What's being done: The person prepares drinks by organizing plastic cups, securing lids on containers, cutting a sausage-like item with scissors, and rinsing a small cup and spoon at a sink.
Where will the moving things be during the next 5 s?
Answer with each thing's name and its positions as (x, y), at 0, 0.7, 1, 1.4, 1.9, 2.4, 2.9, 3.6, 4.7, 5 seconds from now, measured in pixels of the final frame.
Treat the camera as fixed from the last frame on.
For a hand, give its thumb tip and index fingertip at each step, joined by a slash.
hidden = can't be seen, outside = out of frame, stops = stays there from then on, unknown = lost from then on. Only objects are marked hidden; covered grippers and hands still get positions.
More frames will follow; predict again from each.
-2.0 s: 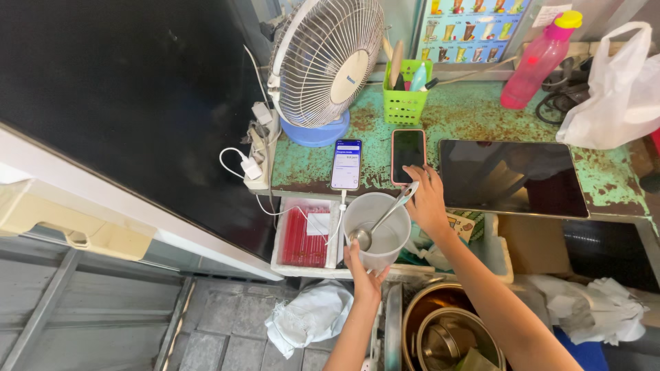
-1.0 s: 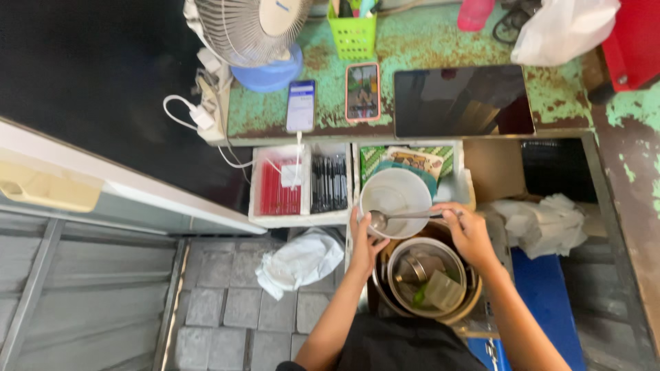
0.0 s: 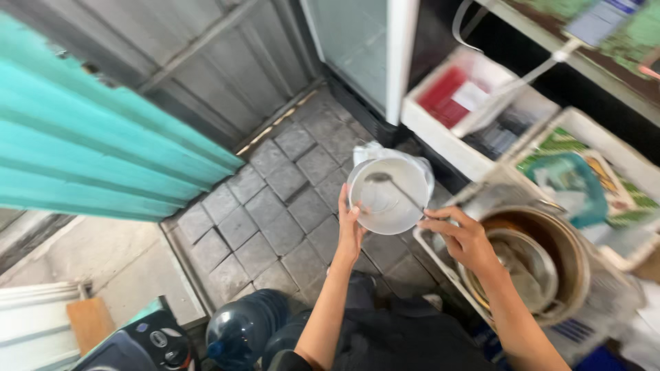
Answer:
translucent plastic cup: (389, 196) (163, 205) (99, 209) (16, 242) outside outside outside outside outside outside
metal spoon: (404, 193) (140, 209) (61, 189) outside outside outside outside outside outside outside
left hand: (359, 208)/(347, 186) (140, 234)/(156, 224) (86, 233)/(94, 241) (34, 268)/(68, 259) outside outside outside outside outside outside
right hand: (448, 226)/(426, 221) (157, 189)/(154, 194) (70, 170)/(70, 175) outside outside outside outside outside outside outside

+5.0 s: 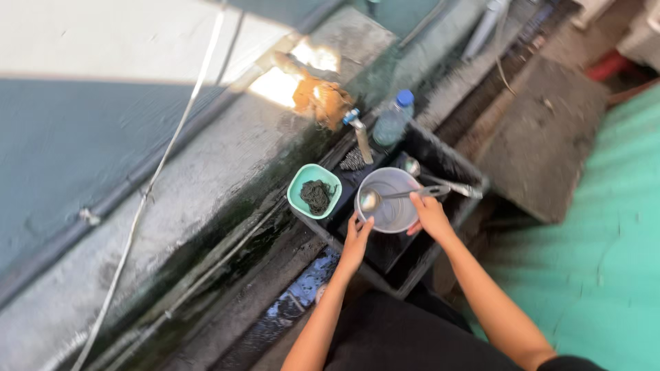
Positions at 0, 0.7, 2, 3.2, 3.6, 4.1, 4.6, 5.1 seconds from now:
translucent plastic cup: (390, 200) (385, 183) (388, 184) (384, 179) (385, 179) (386, 177) (386, 176) (379, 177)
metal spoon: (404, 195) (393, 171) (395, 166) (393, 164) (394, 164) (393, 163) (391, 163) (385, 163)
left hand: (371, 225)/(361, 215) (371, 175)/(365, 177) (366, 121)/(358, 134) (371, 122)/(367, 112) (373, 121)/(367, 113) (372, 158)/(355, 147) (359, 183)/(353, 172) (357, 192)/(340, 180)
right hand: (413, 200)/(409, 196) (402, 168)/(398, 166) (397, 165)/(400, 174) (398, 161)/(404, 172) (398, 161)/(403, 173) (398, 160)/(403, 171) (396, 157)/(401, 168) (393, 158)/(398, 165)

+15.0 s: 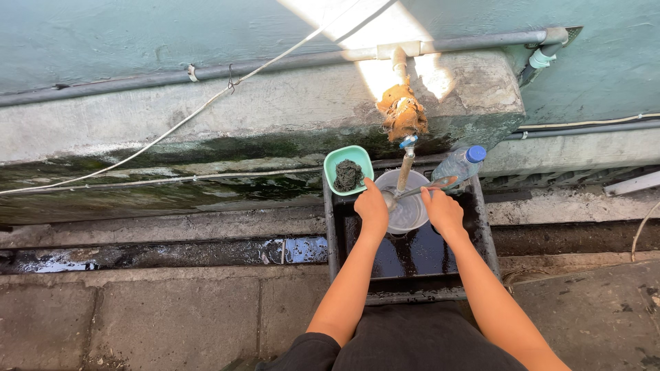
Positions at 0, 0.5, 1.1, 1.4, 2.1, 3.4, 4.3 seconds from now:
right hand: (423, 191)/(430, 197) (423, 189)/(433, 199) (424, 189)/(433, 199) (424, 190)/(434, 198) (424, 190)/(433, 198) (423, 191)/(431, 205) (453, 183)/(439, 189)

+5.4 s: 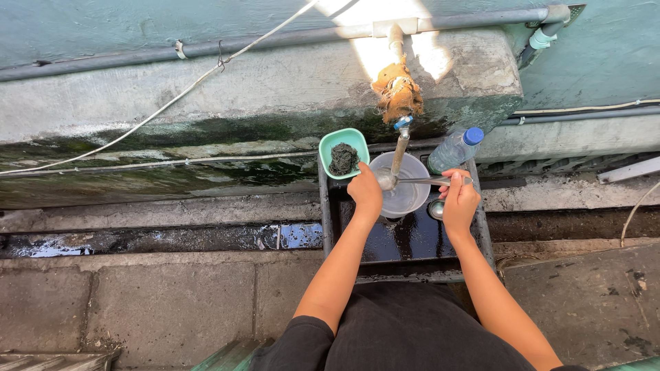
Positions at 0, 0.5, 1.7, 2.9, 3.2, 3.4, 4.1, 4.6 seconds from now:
right hand: (456, 174)/(445, 175) (433, 178)/(426, 176) (423, 179)/(431, 168) (416, 180)/(423, 167) stops

